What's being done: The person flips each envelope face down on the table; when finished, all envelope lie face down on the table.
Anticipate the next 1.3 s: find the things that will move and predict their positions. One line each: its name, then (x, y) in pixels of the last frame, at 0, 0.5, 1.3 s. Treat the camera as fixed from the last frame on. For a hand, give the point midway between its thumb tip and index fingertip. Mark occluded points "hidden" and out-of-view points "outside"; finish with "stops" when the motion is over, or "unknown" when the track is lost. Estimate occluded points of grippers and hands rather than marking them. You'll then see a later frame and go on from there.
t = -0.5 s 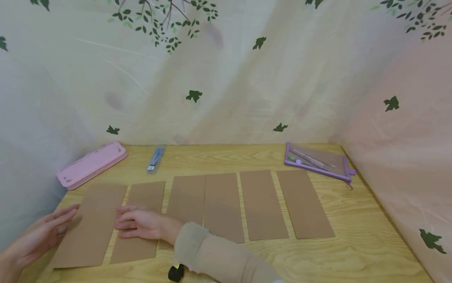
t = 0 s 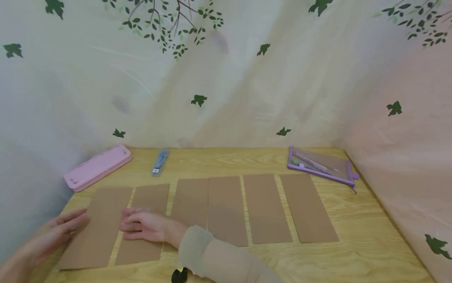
right hand: (124, 215) (124, 217) (133, 208)

